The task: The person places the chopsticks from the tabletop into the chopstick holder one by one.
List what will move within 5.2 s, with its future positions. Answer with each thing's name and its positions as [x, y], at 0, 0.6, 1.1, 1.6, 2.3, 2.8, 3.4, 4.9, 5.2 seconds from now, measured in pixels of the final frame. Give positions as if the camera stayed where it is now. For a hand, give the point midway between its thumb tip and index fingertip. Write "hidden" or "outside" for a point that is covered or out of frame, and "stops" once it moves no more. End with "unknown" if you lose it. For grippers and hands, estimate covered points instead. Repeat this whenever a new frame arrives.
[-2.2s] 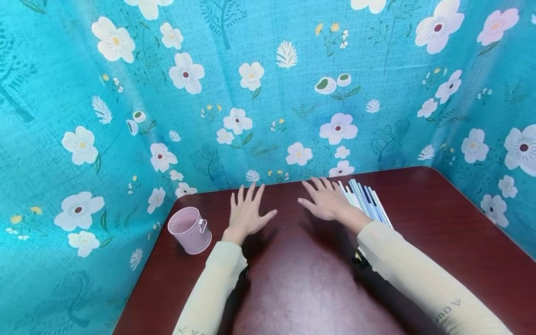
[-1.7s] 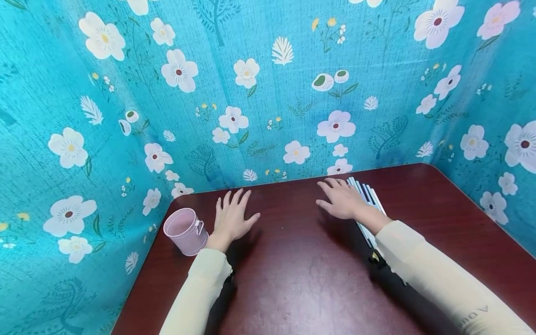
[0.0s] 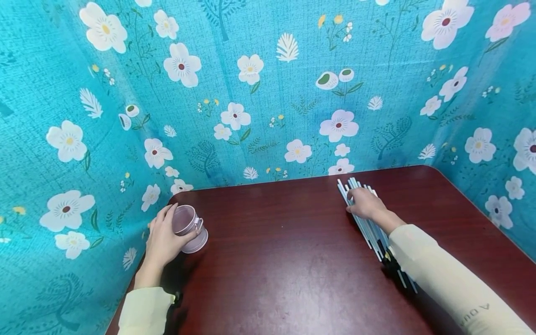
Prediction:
pink chopstick holder cup: [188, 229] [186, 229] [184, 230] [185, 230] [193, 228] [198, 227] [206, 227] [232, 222] [236, 221]
left hand: [190, 218] [182, 221] [184, 224] [186, 223] [196, 222] [201, 221] [210, 219] [237, 216] [241, 216]

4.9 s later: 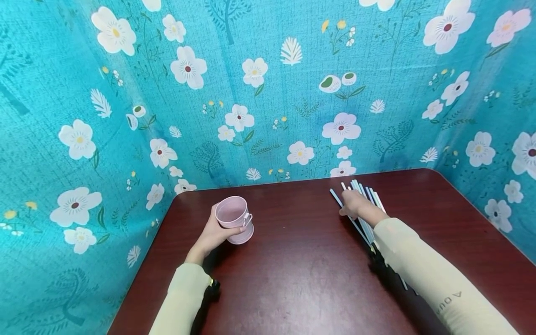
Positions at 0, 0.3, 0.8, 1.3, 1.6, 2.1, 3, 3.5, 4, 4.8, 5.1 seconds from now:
pink chopstick holder cup: [235, 221] [240, 220] [244, 219] [249, 220] [253, 221] [262, 220] [275, 220] [283, 220] [291, 221] [301, 222] [303, 223]
light blue chopstick: [350, 219] [349, 218] [347, 217] [346, 213] [348, 212] [342, 196] [328, 170] [321, 161] [315, 159] [307, 177] [307, 182]
left hand: [239, 216] [244, 216] [248, 215] [254, 216] [258, 215] [266, 216] [281, 216] [289, 217] [296, 217] [307, 218] [308, 218]
right hand: [346, 210] [346, 211] [346, 209] [344, 204] [346, 199] [344, 186] [333, 161] [327, 152] [318, 155] [313, 173] [311, 178]

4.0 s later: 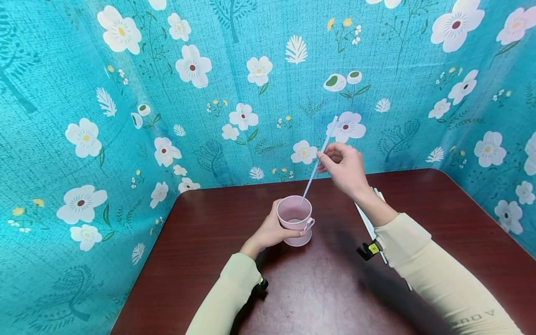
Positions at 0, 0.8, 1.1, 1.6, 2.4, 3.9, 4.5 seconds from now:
pink chopstick holder cup: [295, 221] [305, 222] [306, 223] stops
light blue chopstick: [320, 158] [312, 177] [311, 182] [310, 189] [311, 192] [318, 193] [318, 193]
left hand: [300, 216] [310, 218] [312, 217] stops
right hand: [323, 155] [318, 173] [315, 177] [315, 183] [315, 190] [330, 194] [350, 196]

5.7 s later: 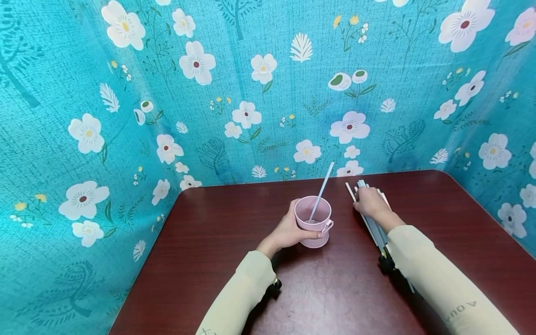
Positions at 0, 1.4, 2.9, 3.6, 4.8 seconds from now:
white chopstick: [363, 218] [356, 224] [358, 176] [359, 161] [338, 178]
right hand: [362, 204] [354, 214] [365, 163] [368, 149] [347, 166]

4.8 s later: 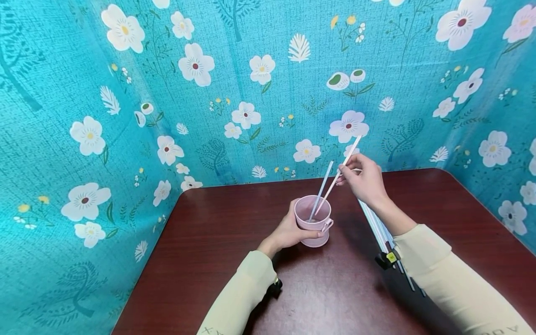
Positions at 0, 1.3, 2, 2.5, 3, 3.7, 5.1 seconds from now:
white chopstick: [337, 177] [325, 186] [323, 191] stops
right hand: [346, 165] [329, 185] [328, 192] [333, 186] [352, 180] [364, 201] [362, 211]

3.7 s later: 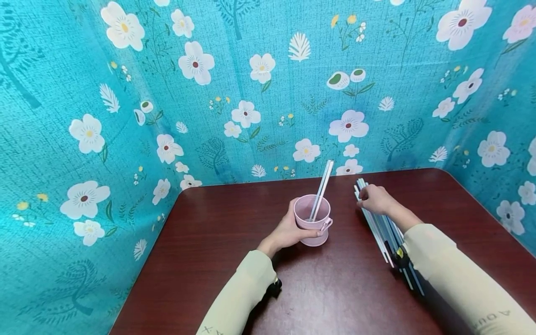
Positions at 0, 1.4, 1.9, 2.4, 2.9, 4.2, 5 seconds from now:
light blue chopstick: hidden [365, 228] [362, 234] [363, 234] [364, 236] [354, 213] [353, 179]
right hand: [363, 201] [362, 210] [357, 215] [357, 216] [357, 218] [353, 196] [359, 163]

